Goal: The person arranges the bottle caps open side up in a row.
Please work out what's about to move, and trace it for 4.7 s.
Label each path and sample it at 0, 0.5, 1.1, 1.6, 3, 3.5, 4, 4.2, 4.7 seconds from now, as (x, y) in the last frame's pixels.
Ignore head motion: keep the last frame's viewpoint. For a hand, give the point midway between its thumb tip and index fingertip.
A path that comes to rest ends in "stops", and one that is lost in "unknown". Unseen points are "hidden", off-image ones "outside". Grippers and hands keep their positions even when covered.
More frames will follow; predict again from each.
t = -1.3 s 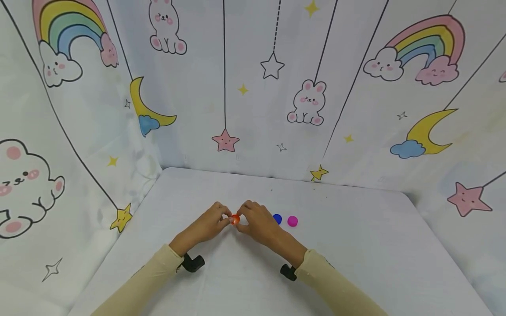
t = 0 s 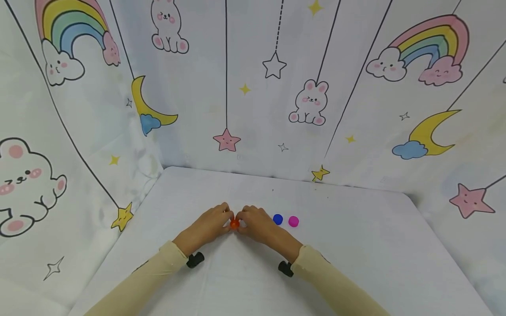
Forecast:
left hand: (233, 227) (233, 229) (233, 230) (239, 225) (252, 232) stops
right hand: (237, 227) (237, 229) (236, 229) (246, 220) (255, 235) stops

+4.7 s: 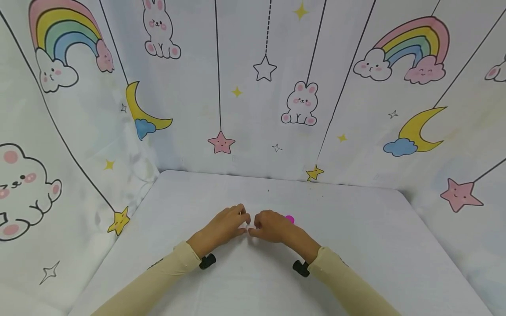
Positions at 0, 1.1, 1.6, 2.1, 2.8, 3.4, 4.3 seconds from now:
white bottle cap: (249, 226) (251, 215) (252, 216) (252, 225) (250, 227) (250, 227) hidden
left hand: (249, 229) (248, 218) (250, 218) (251, 227) (249, 229) (249, 230) (261, 219)
right hand: (254, 232) (253, 220) (255, 221) (255, 229) (253, 232) (252, 231) (271, 220)

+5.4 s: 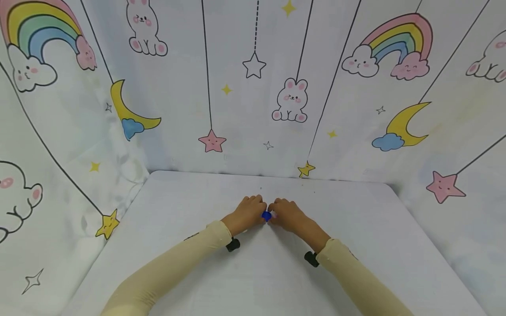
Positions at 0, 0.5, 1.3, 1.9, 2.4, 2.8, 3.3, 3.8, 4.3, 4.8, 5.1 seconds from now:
blue bottle cap: (266, 216) (266, 215) (268, 212) (266, 207) (263, 207) (263, 210) (263, 217) (262, 225) (261, 226) stops
left hand: (266, 218) (266, 217) (269, 214) (265, 209) (262, 210) (261, 212) (262, 220) (261, 228) (260, 229) (265, 223) (272, 213)
right hand: (271, 218) (270, 219) (272, 216) (270, 210) (266, 212) (265, 214) (266, 222) (265, 229) (264, 230) (268, 224) (278, 216)

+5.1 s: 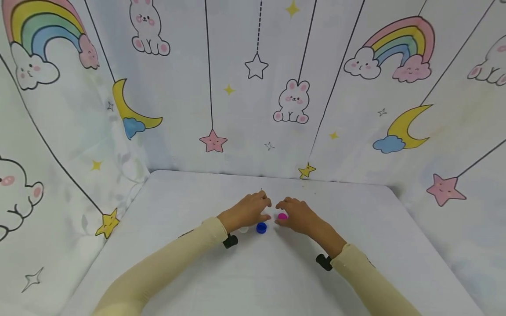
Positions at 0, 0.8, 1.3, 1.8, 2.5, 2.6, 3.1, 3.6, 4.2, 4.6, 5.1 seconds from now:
left hand: (272, 214) (281, 220) (282, 220) (283, 218) (285, 218) (285, 218) (282, 219) (280, 217) (278, 215) (280, 219) (280, 228)
right hand: (278, 217) (287, 221) (286, 221) (287, 222) (288, 221) (287, 221) (287, 218) (284, 216) (283, 218) (284, 222) (284, 230)

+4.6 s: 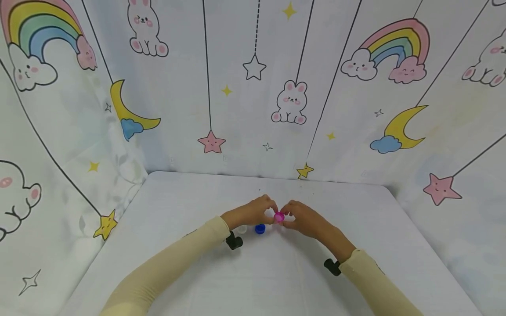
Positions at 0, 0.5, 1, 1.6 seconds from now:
pink bottle cap: (279, 218) (279, 225) stops
left hand: (278, 219) (278, 228) stops

